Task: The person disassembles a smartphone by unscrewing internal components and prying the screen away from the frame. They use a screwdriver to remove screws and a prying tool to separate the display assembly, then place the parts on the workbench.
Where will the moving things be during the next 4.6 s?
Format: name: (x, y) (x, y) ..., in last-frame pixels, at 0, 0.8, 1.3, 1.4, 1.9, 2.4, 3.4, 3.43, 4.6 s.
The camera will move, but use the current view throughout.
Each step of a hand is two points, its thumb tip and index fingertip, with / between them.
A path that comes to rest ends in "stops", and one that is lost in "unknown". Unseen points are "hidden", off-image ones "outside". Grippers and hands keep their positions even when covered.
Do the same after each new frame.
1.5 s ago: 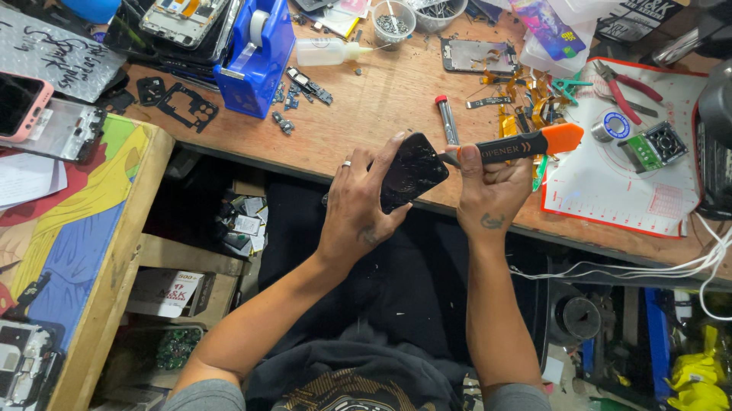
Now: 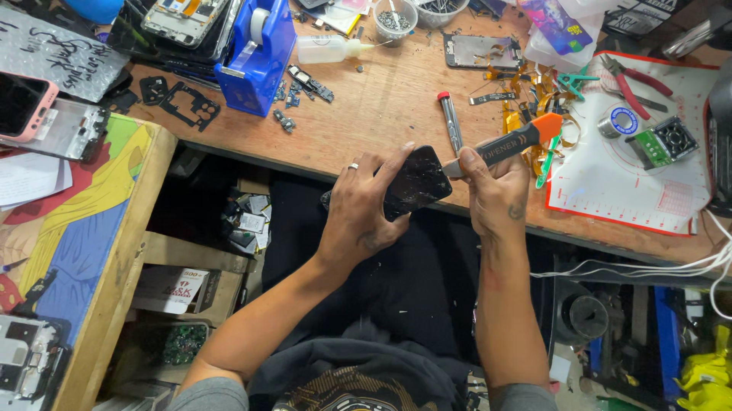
smartphone body frame: (406, 185) (407, 194) (406, 190) (405, 191) (405, 198) (403, 198) (403, 204) (403, 204) (422, 183)
cracked phone display panel: (412, 183) (413, 192) (411, 188) (410, 189) (410, 195) (406, 196) (407, 202) (407, 202) (426, 182)
black and orange opener pry tool: (503, 146) (496, 156) (514, 168) (513, 170) (504, 166) (492, 187) (499, 165) (498, 165) (543, 156)
left hand: (404, 214)/(410, 141) (407, 225)/(413, 147) (407, 219)/(407, 145) (406, 221)/(406, 147) (406, 227)/(405, 152) (403, 226)/(397, 157) (405, 231)/(406, 160) (404, 231)/(406, 160) (428, 214)/(425, 134)
right hand: (467, 151)/(472, 151) (454, 164)/(462, 164) (466, 163)/(478, 164) (466, 164)/(478, 165) (467, 161)/(477, 162) (446, 170)/(465, 176) (460, 168)/(465, 168) (460, 168)/(466, 168) (488, 156)/(505, 155)

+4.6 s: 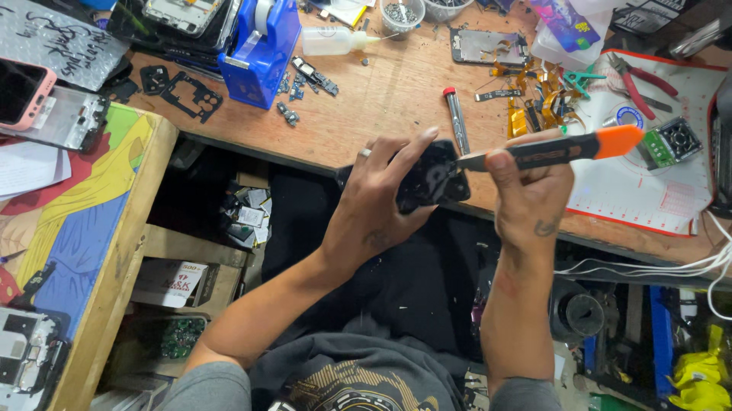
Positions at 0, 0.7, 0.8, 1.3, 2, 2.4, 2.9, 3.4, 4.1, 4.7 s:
smartphone body frame: (426, 178) (458, 115) (458, 114) (444, 114) (441, 117) (438, 122) (427, 127) (433, 134) (432, 146) (434, 146)
cracked phone display panel: (430, 177) (459, 115) (459, 114) (444, 114) (441, 117) (438, 122) (427, 127) (433, 134) (432, 147) (434, 147)
black and orange opener pry tool: (549, 152) (575, 38) (572, 38) (532, 107) (518, 105) (560, 59) (498, 147) (550, 58) (539, 59) (534, 59)
left hand: (431, 209)/(430, 128) (470, 151)/(455, 72) (470, 150)/(453, 70) (465, 143)/(439, 72) (462, 142)/(436, 72) (460, 151)/(415, 82) (456, 145)/(410, 88) (457, 156)/(407, 97) (456, 165)/(413, 111) (460, 171)/(427, 116)
right hand: (493, 151)/(510, 151) (490, 83)/(517, 62) (488, 81)/(517, 61) (467, 103)/(497, 90) (465, 94)/(489, 92) (477, 95)/(497, 82) (449, 112)/(469, 115) (467, 102)/(488, 87) (463, 116)/(468, 108) (464, 117)/(471, 103)

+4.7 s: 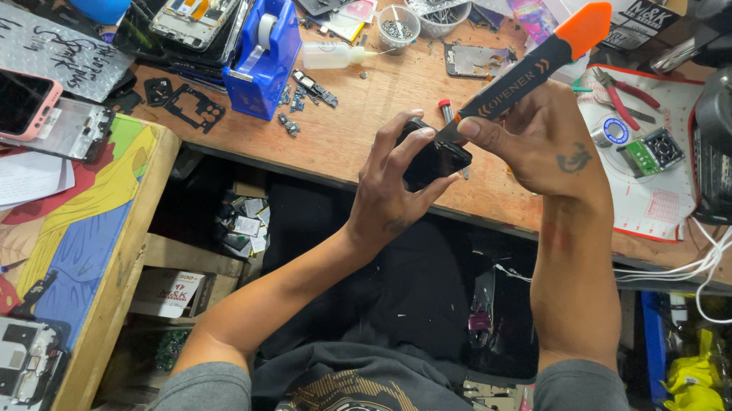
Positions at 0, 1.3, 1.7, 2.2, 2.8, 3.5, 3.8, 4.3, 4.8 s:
black and orange opener pry tool: (524, 78) (542, 102) (531, 104) (513, 123) (513, 124) (514, 145) (510, 157) (503, 156) (507, 161)
left hand: (457, 182)/(426, 130) (444, 184)/(442, 102) (438, 193)/(450, 113) (428, 200)/(453, 129) (424, 197)/(455, 132) (425, 194)/(450, 125) (423, 190)/(446, 119) stops
right hand: (461, 130)/(467, 118) (475, 127)/(490, 117) (470, 135)/(483, 127) (471, 151)/(479, 136) (464, 153)/(470, 141) (469, 156)/(476, 151) (467, 163)/(477, 156) stops

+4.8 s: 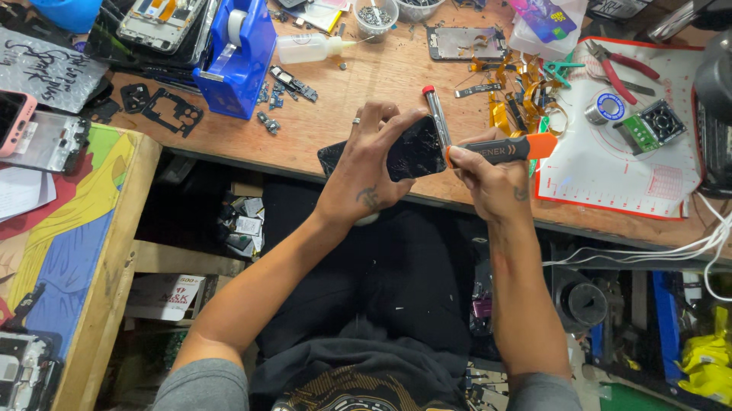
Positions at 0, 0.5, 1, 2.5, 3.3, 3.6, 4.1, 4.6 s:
smartphone body frame: (405, 152) (402, 141) (401, 138) (380, 110) (372, 99) (368, 100) (365, 109) (359, 127)
cracked phone display panel: (408, 151) (404, 140) (403, 137) (380, 110) (369, 101) (363, 102) (344, 117) (347, 129)
black and orange opener pry tool: (498, 150) (497, 159) (490, 162) (450, 156) (440, 141) (442, 143) (441, 143) (402, 148)
left hand: (409, 183)/(422, 108) (409, 177)/(411, 98) (413, 171)/(408, 93) (404, 140)/(368, 72) (402, 126)/(352, 63) (395, 128)/(343, 64) (384, 156)/(339, 73) (377, 178)/(338, 85)
right hand: (457, 150)/(466, 150) (460, 149)/(467, 148) (463, 151)/(469, 142) (425, 142)/(431, 131) (420, 129)/(419, 122) (418, 134)/(421, 125) (421, 131)/(424, 121) (409, 136)/(403, 87)

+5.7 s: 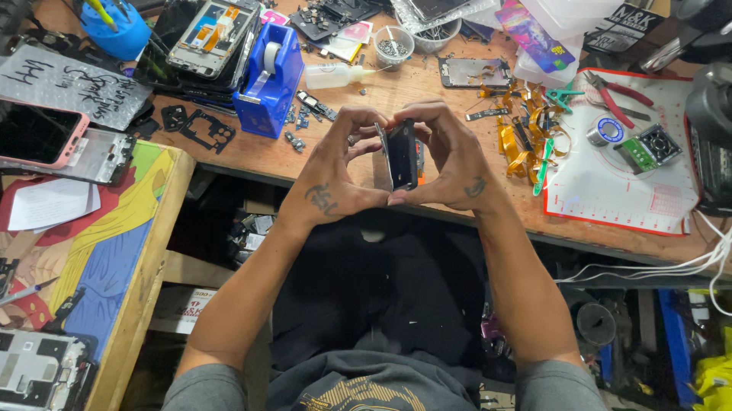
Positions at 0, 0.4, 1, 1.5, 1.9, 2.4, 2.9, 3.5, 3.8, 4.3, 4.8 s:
smartphone body frame: (405, 154) (398, 154) (399, 148) (402, 146) (405, 146) (408, 145) (426, 153) (458, 189) (458, 193) (448, 177) (373, 147)
cracked phone display panel: (385, 156) (380, 155) (374, 151) (371, 150) (365, 152) (358, 154) (330, 158) (330, 173) (327, 180) (214, 198) (270, 208)
left hand: (397, 199)/(382, 122) (390, 199)/(375, 120) (383, 189)/(372, 112) (379, 188)/(370, 110) (375, 188)/(359, 112) (366, 189)/(349, 112) (325, 182)/(299, 114) (352, 194)/(342, 165) (342, 197)/(330, 171) (253, 199)/(205, 177) (291, 226)/(248, 183)
right hand: (391, 202)/(400, 113) (389, 201)/(399, 114) (394, 190)/(402, 109) (393, 187)/(405, 105) (393, 188)/(409, 106) (396, 186)/(410, 104) (431, 172)/(452, 103) (482, 220)/(515, 154) (494, 219)/(515, 160) (454, 207)/(503, 162) (389, 239)/(412, 184)

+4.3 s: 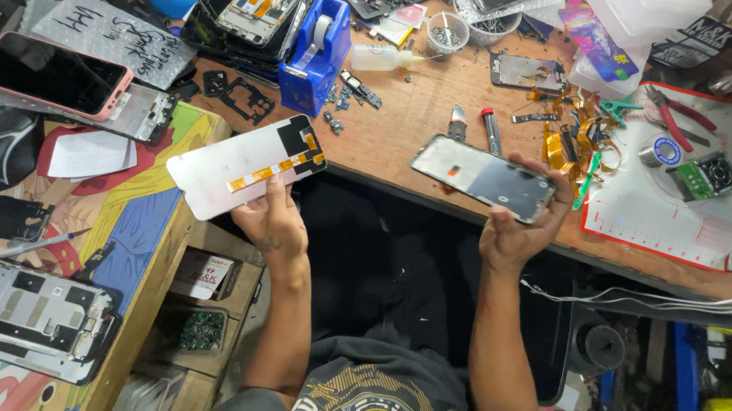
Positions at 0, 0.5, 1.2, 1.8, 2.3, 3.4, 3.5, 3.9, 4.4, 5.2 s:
smartphone body frame: (483, 178) (408, 137) (408, 137) (408, 137) (408, 137) (412, 115) (412, 115) (411, 112) (413, 114) (412, 118)
cracked phone display panel: (246, 167) (298, 185) (353, 194) (489, 314) outside hidden hidden hidden hidden hidden
silver screwdriver with red cap: (493, 134) (493, 134) (493, 134) (493, 134) (493, 134) (497, 133) (492, 127) (467, 111) stops
thin metal blade: hidden hidden hidden hidden hidden hidden hidden hidden (450, 111) (455, 146)
left hand: (284, 173)/(239, 144) (317, 206)/(279, 157) (364, 218)/(340, 169) (483, 327)/(490, 311) (438, 229)/(440, 223) (410, 169)/(420, 154) (414, 166)/(418, 157) (428, 166)/(413, 160) (429, 166)/(417, 160) (427, 136)/(420, 133)
right hand: (490, 209)/(547, 170) (421, 232)/(453, 179) (426, 322)/(431, 280) (496, 334)/(507, 295) (523, 377)/(522, 375) (509, 150)/(516, 138) (500, 141)/(510, 132) (517, 111)/(524, 108) (449, 131)/(446, 122) (464, 141)/(464, 129)

